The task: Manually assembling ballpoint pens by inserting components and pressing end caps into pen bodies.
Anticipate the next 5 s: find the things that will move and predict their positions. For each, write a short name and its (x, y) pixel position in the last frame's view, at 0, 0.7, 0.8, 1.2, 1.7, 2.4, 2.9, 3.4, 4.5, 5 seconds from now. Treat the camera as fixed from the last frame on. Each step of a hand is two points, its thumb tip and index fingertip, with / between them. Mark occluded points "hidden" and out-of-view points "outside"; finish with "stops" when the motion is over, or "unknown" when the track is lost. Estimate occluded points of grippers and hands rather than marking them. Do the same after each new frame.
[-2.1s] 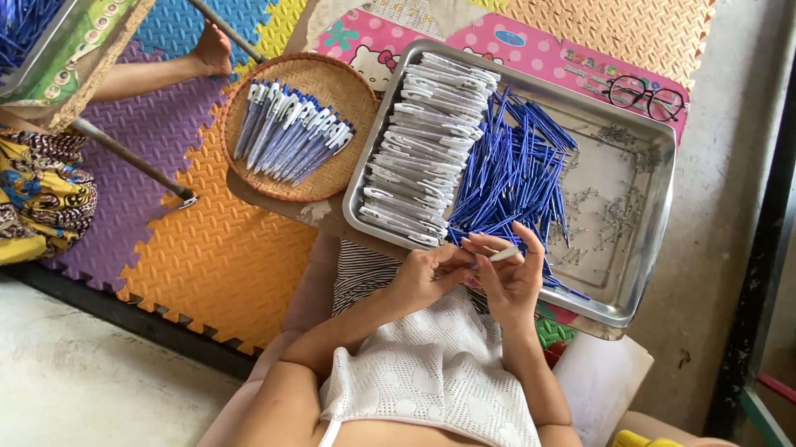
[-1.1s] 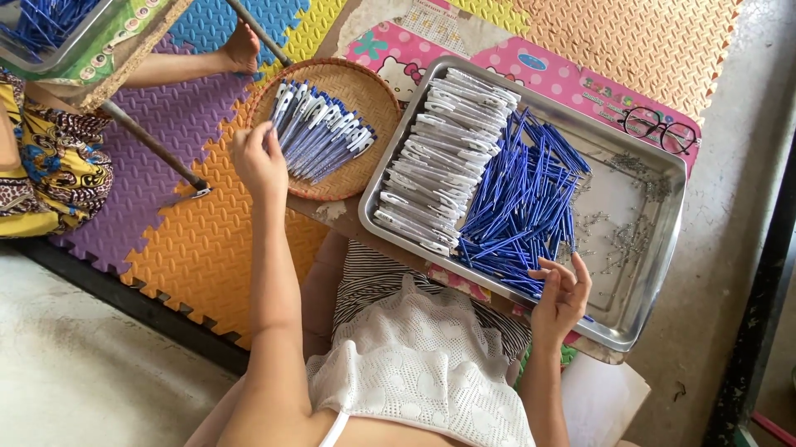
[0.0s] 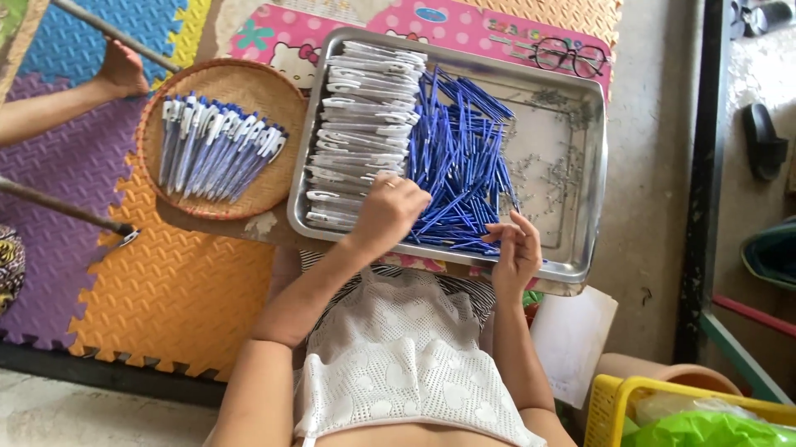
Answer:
thin blue ink refill: hidden hidden hidden (447, 180) (522, 226) (576, 254) (583, 252) (582, 249) (514, 238) (508, 247)
tiny metal spring: hidden hidden hidden hidden hidden hidden hidden (563, 154) (464, 223) (465, 233)
left hand: (428, 203)/(429, 202) (441, 180)/(451, 159) (446, 183)/(452, 151) (451, 178)/(453, 176) (492, 227)/(498, 227) (545, 161)/(543, 149) (561, 169)/(552, 164) (558, 169)/(563, 165) (466, 235)/(463, 201) (464, 239)/(464, 216)
right hand: (509, 229)/(511, 214) (503, 229)/(501, 216) (502, 229)/(500, 216) (496, 229)/(493, 216) (556, 228)/(536, 222) (612, 251)/(600, 247) (611, 246)/(602, 247) (609, 243)/(600, 243) (549, 251)/(531, 243) (535, 257)/(519, 247)

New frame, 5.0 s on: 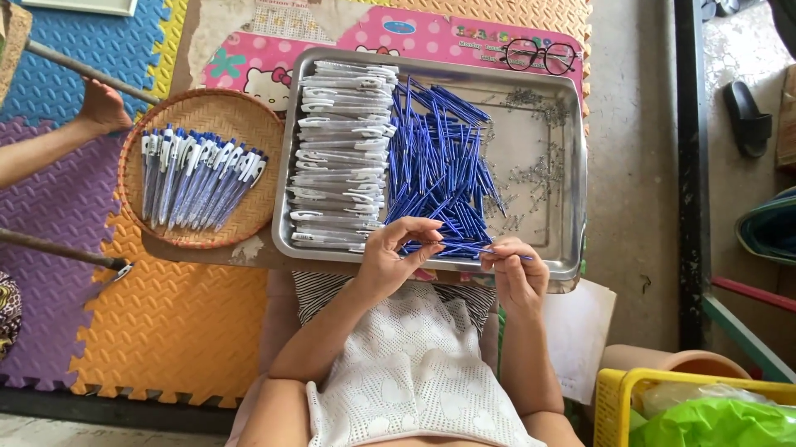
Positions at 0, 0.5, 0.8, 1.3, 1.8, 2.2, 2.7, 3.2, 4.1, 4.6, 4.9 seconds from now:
thin blue ink refill: (488, 252) (480, 257) (481, 259) (461, 249) (505, 218) (502, 222) (485, 234) (473, 248) hidden hidden hidden
clear pen barrel with white clip: hidden hidden hidden hidden hidden (341, 173) (381, 261) (402, 269) (401, 279) (389, 266) (382, 264)
left hand: (442, 248)/(439, 226) (439, 254)/(440, 239) (443, 261)/(448, 246) (464, 266)/(466, 231) (365, 179)/(372, 162) (376, 176)/(376, 172) (384, 237)/(403, 228) (405, 259)/(423, 249) (405, 288)/(418, 264) (392, 271)/(403, 250) (387, 267)/(397, 247)
right hand: (515, 259)/(498, 251) (506, 263)/(490, 256) (502, 263)/(485, 259) (500, 242)/(487, 236) (524, 225)/(518, 215) (522, 228)/(516, 217) (512, 233)/(499, 226) (497, 248)/(485, 244) (426, 266)/(414, 253) (410, 267)/(403, 239) (492, 209)/(496, 200)

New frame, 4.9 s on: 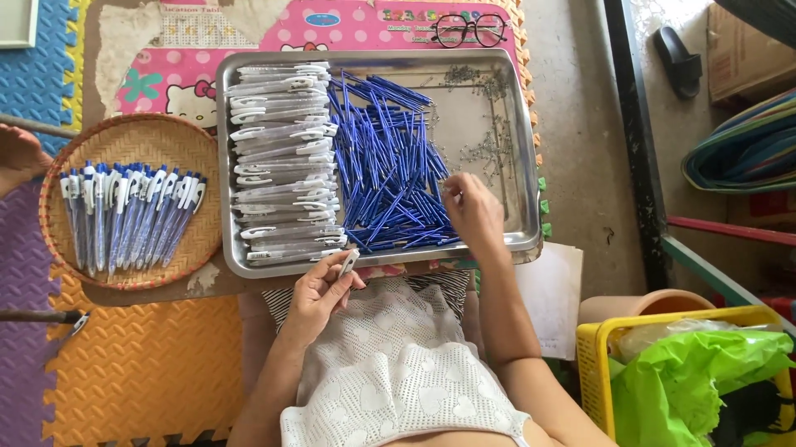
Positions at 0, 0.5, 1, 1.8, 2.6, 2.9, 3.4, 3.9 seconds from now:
clear pen barrel with white clip: (342, 272) (344, 273) (358, 261) (355, 261) (373, 254) (373, 242) (377, 233) (388, 236)
blue push-button end cap: hidden (445, 185) (421, 231) (408, 221) (416, 212) (410, 200) (404, 191) (414, 194)
left hand: (348, 275)/(354, 252) (350, 275)/(357, 252) (374, 267)/(374, 242) (380, 270)/(381, 241) (388, 264)/(395, 231) (385, 252)/(393, 217) (389, 247)/(393, 207) (390, 264)/(409, 224)
right hand: (445, 196)/(447, 187) (441, 195)/(444, 179) (415, 242)/(414, 230) (417, 220)/(411, 212) (416, 212)/(412, 203) (403, 203)/(399, 196) (389, 205)/(382, 202) (408, 206)/(397, 203)

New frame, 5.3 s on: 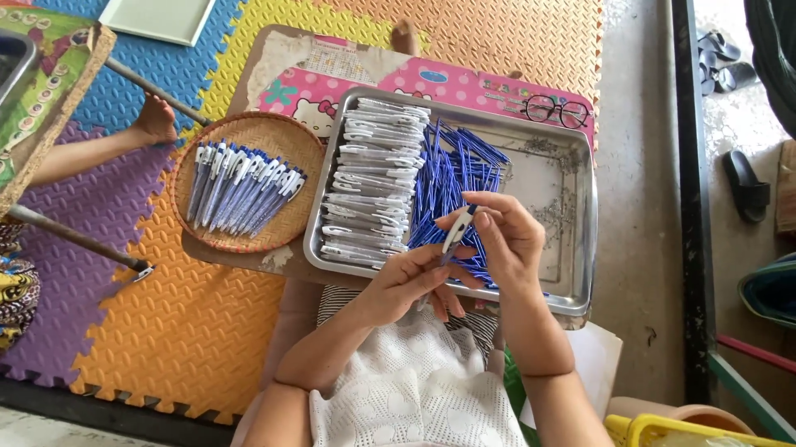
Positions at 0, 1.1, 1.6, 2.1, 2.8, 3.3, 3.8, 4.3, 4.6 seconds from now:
clear pen barrel with white clip: (451, 242) (434, 262) (418, 304) (426, 289) (431, 284) (286, 236) (193, 173) stops
left hand: (446, 271)/(472, 253) (436, 279)/(449, 260) (406, 316)/(420, 293) (414, 302)/(425, 281) (422, 301)/(426, 283) (300, 220)/(285, 244) (197, 174)/(195, 163) (313, 234)/(324, 230) (329, 396)/(338, 403)
right hand: (481, 216)/(464, 193) (437, 273)/(460, 221) (449, 300)/(430, 291) (449, 287)/(436, 273) (423, 289)/(444, 255) (518, 262)/(525, 247) (503, 263)/(505, 253) (503, 269)/(500, 256) (498, 264)/(494, 254)

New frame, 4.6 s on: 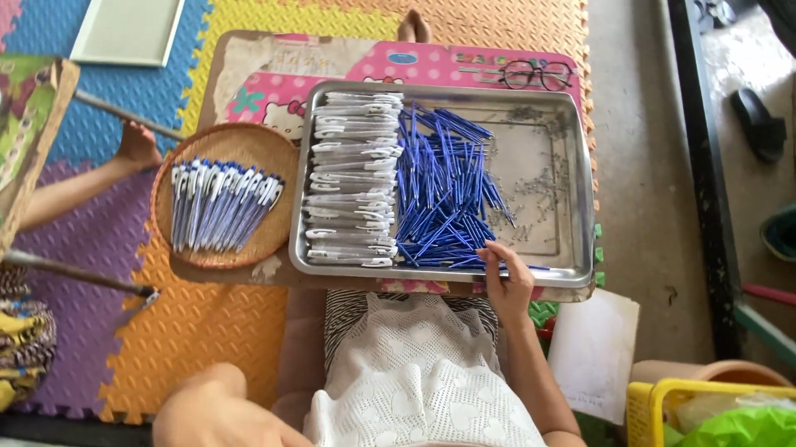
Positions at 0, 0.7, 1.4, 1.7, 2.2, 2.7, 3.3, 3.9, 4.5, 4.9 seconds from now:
left hand: (299, 419)/(314, 423) (436, 314)/(446, 306) (459, 285)/(468, 285) (453, 274)/(461, 271) stops
right hand: (488, 251)/(481, 242) (488, 249)/(482, 239) (504, 206)/(505, 193) (489, 202)/(494, 187) (483, 195)/(490, 191) (497, 238)/(497, 228) (473, 185)/(479, 180) (475, 168)/(473, 177) (455, 159)/(468, 163) (483, 139)/(480, 141)

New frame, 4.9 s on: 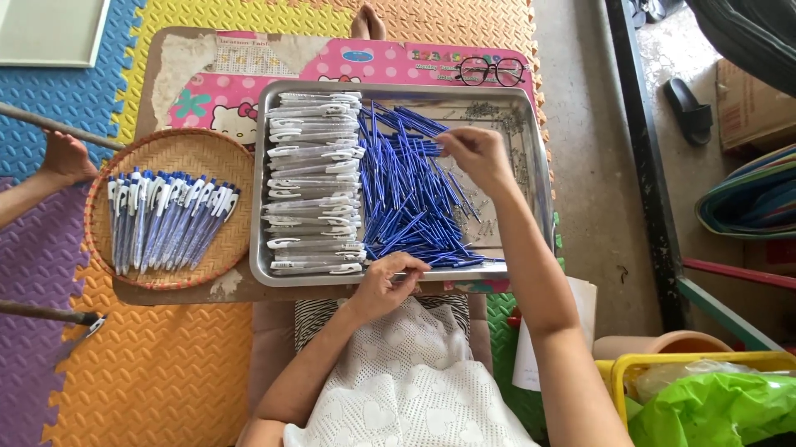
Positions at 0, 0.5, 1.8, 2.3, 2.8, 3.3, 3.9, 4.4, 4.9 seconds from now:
thin blue ink refill: (438, 140) (522, 241) (482, 191) (468, 195) (448, 202) (513, 209) (502, 217) (469, 231) (451, 236)
clear pen barrel with white clip: hidden hidden hidden hidden hidden hidden (315, 170) (319, 224) (336, 233)
tiny metal spring: hidden hidden (387, 181) (402, 192) (412, 212) (485, 212) (474, 222) (434, 239) (411, 241)
left hand: (419, 276)/(428, 274) (454, 213)/(459, 210) (387, 188)/(379, 163) (398, 199)/(397, 170) (424, 217)/(415, 211) (309, 190)/(314, 184) (318, 182)/(325, 174) (301, 224)/(288, 210) (318, 233)/(303, 219)
right hand: (442, 139)/(439, 141) (547, 242)/(547, 238) (509, 203)/(510, 191) (495, 205)/(494, 194) (478, 198)/(469, 188) (539, 212)/(530, 200) (524, 220)/(516, 208) (497, 229)/(487, 220) (481, 237)/(475, 227)

